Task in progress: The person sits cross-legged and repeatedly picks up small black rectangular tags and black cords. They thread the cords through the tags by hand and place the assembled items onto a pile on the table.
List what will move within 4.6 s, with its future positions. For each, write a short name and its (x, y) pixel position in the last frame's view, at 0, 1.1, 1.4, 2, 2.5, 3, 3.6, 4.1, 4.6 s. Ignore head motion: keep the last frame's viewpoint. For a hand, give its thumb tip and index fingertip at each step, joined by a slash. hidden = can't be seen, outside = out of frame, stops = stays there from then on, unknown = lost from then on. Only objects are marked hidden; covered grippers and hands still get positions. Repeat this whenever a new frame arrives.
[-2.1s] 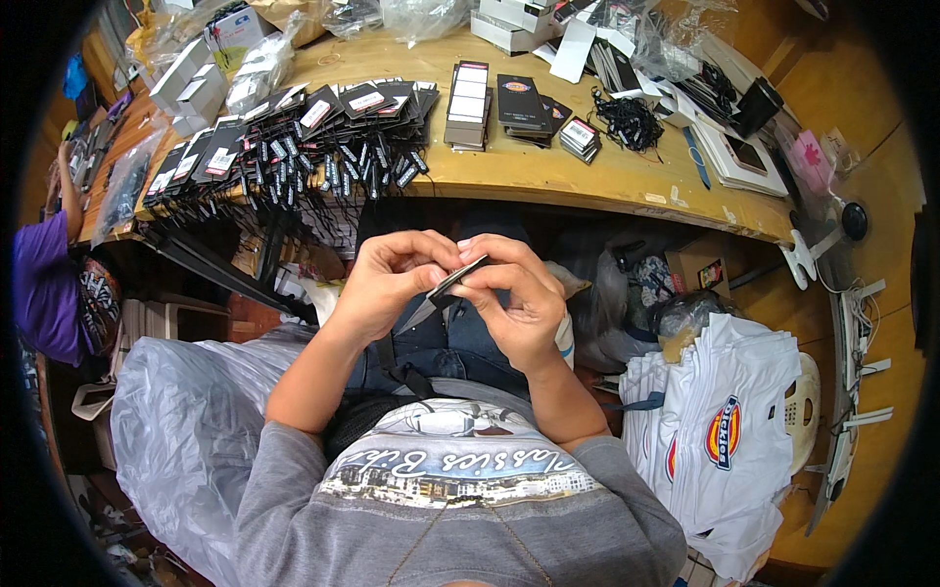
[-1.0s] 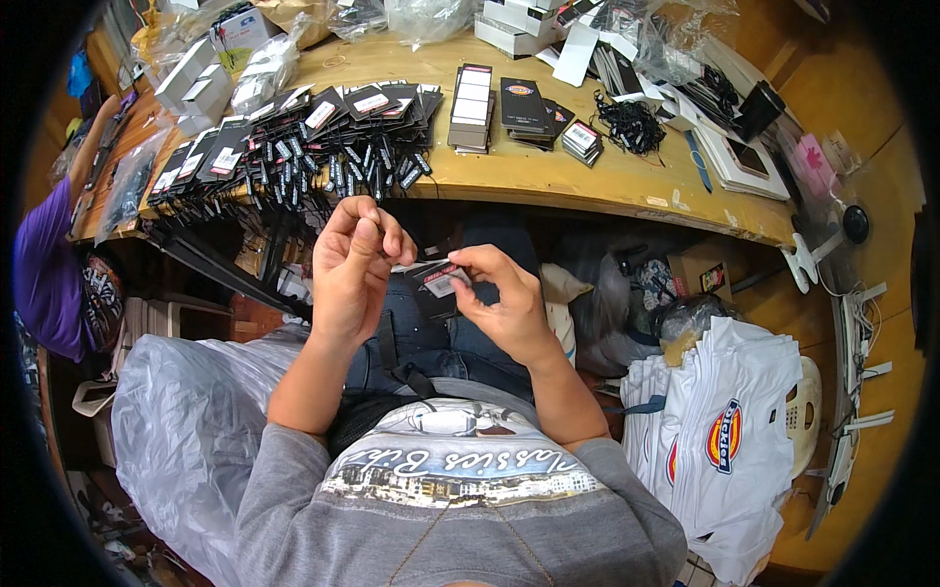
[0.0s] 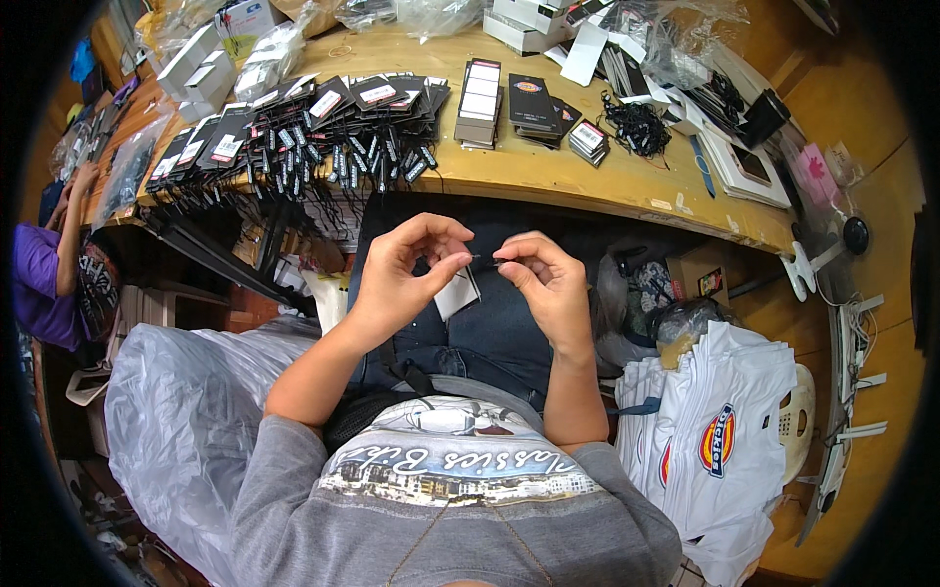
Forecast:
black hang tag set with cord: (458, 289) (503, 267) (499, 262) (472, 290) (98, 188) (167, 148) stops
narrow tag with white labels: hidden hidden hidden hidden hidden hidden (477, 103) (483, 74) (508, 116)
left hand: (465, 260)/(465, 235) (490, 210)/(514, 215) (487, 209)/(511, 220) (446, 303)/(458, 269) (119, 216)/(96, 187) (156, 170)/(150, 149) (473, 94)/(468, 48) (482, 72)/(483, 28) (527, 76)/(525, 66)
right hand: (500, 269)/(500, 255) (522, 210)/(527, 214) (521, 203)/(527, 208) (427, 355)/(427, 344) (441, 404)/(406, 377) (470, 374)/(441, 347) (530, 108)/(528, 72) (543, 71)/(548, 51) (592, 105)/(600, 104)

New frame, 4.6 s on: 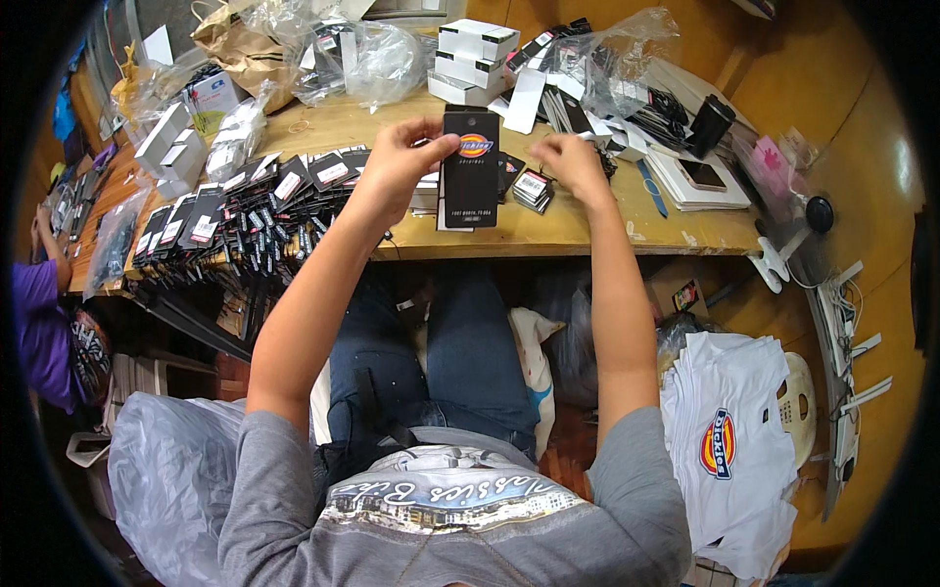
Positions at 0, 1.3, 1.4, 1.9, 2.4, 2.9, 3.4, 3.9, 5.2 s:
black Dickies logo tag: (472, 170) (467, 308) (462, 307) (460, 298) (442, 320) (445, 357) (438, 337) (410, 316) (428, 309)
narrow tag with white labels: (444, 183) hidden hidden hidden hidden hidden (416, 351) (390, 286) (402, 311)
small barcode tag: (532, 186) (475, 287) (470, 288) (473, 276) (448, 313) (455, 344) (440, 310) (442, 307) (456, 310)
black cord with plastic seal: hidden (573, 162) (588, 140) (609, 89) (529, 275) (508, 298) (493, 311) (466, 304) (463, 333)
left hand: (457, 141)/(457, 130) (467, 275)/(472, 261) (465, 275)/(471, 261) (456, 266)/(467, 252) (436, 306)/(445, 292) (446, 336)/(454, 325) (425, 305)/(431, 302) (423, 302)/(401, 288) (419, 314)/(408, 298)
right hand: (529, 153)/(537, 150) (575, 165)/(580, 163) (588, 138)/(590, 139) (620, 80)/(616, 79) (538, 278)/(534, 270) (571, 272)/(565, 272) (533, 285)/(516, 276) (457, 309)/(463, 305) (464, 310)/(472, 308)

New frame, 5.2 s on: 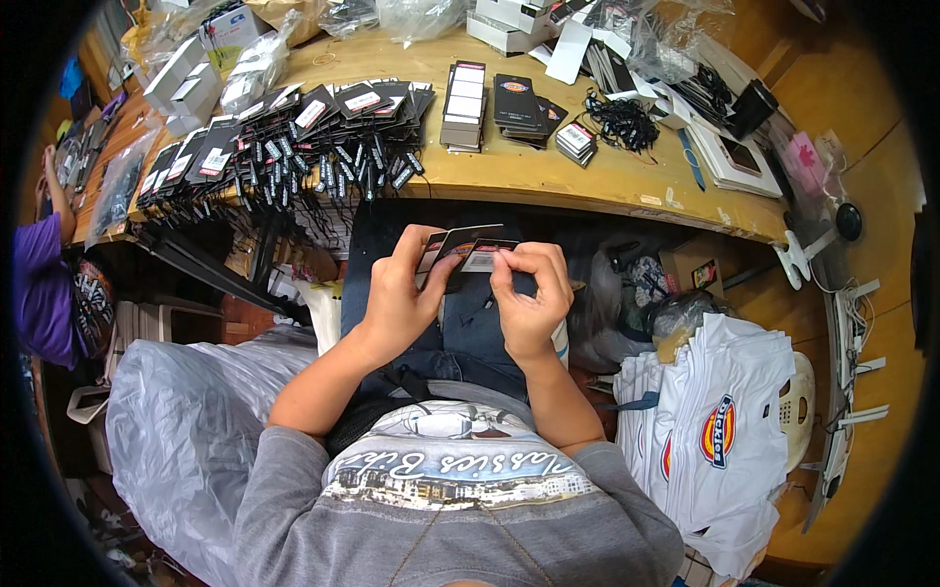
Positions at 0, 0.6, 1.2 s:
black Dickies logo tag: (461, 252) (485, 259) (493, 276)
narrow tag with white labels: (432, 252) (462, 264) (474, 284)
black cord with plastic seal: (496, 282) (487, 300) (498, 304)
left hand: (450, 258)/(440, 239) (452, 276)/(463, 250) (461, 289)/(468, 275)

